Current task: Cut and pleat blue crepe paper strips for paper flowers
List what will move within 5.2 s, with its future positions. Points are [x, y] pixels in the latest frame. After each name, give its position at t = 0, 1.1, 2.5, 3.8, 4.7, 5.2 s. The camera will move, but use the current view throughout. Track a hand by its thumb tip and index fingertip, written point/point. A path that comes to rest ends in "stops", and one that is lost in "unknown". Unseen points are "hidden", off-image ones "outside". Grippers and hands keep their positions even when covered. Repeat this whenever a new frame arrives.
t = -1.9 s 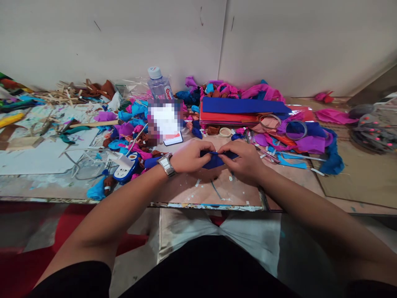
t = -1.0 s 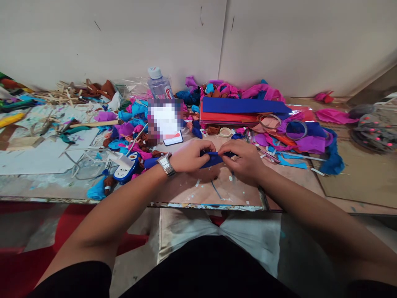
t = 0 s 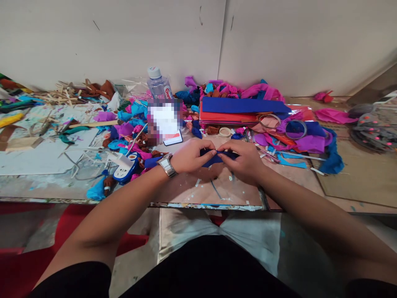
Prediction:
blue crepe paper strip: [213, 160] [214, 159] [214, 161] [218, 163] stops

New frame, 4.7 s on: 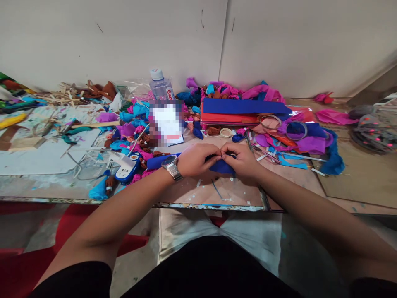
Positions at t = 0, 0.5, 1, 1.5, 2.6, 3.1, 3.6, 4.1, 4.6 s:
left hand: [220, 159]/[220, 160] [220, 159]/[218, 161] [215, 157]/[214, 159] [215, 157]/[214, 160] [210, 159]/[214, 161] [215, 160]/[213, 159] [215, 161]/[211, 163] [215, 162]/[209, 166] [213, 160]/[213, 161]

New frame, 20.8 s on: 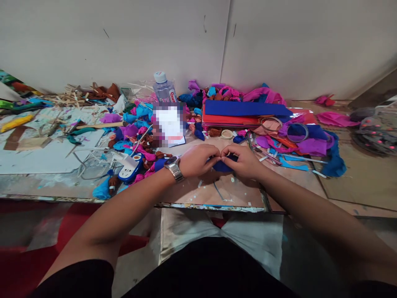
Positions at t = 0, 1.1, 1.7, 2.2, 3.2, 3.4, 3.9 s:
blue crepe paper strip: [221, 166] [222, 165] [217, 154] [218, 149] [219, 154] [220, 154] [219, 157]
left hand: [221, 159]/[218, 161] [219, 160]/[218, 162] [203, 157]/[213, 157] [196, 147]/[206, 148] [217, 155]/[208, 157] [215, 147]/[206, 156] [211, 160]/[214, 153]
right hand: [223, 159]/[221, 159] [224, 158]/[223, 159] [229, 149]/[229, 151] [235, 145]/[235, 149] [227, 151]/[225, 151] [227, 152]/[225, 152] [225, 154]/[223, 155]

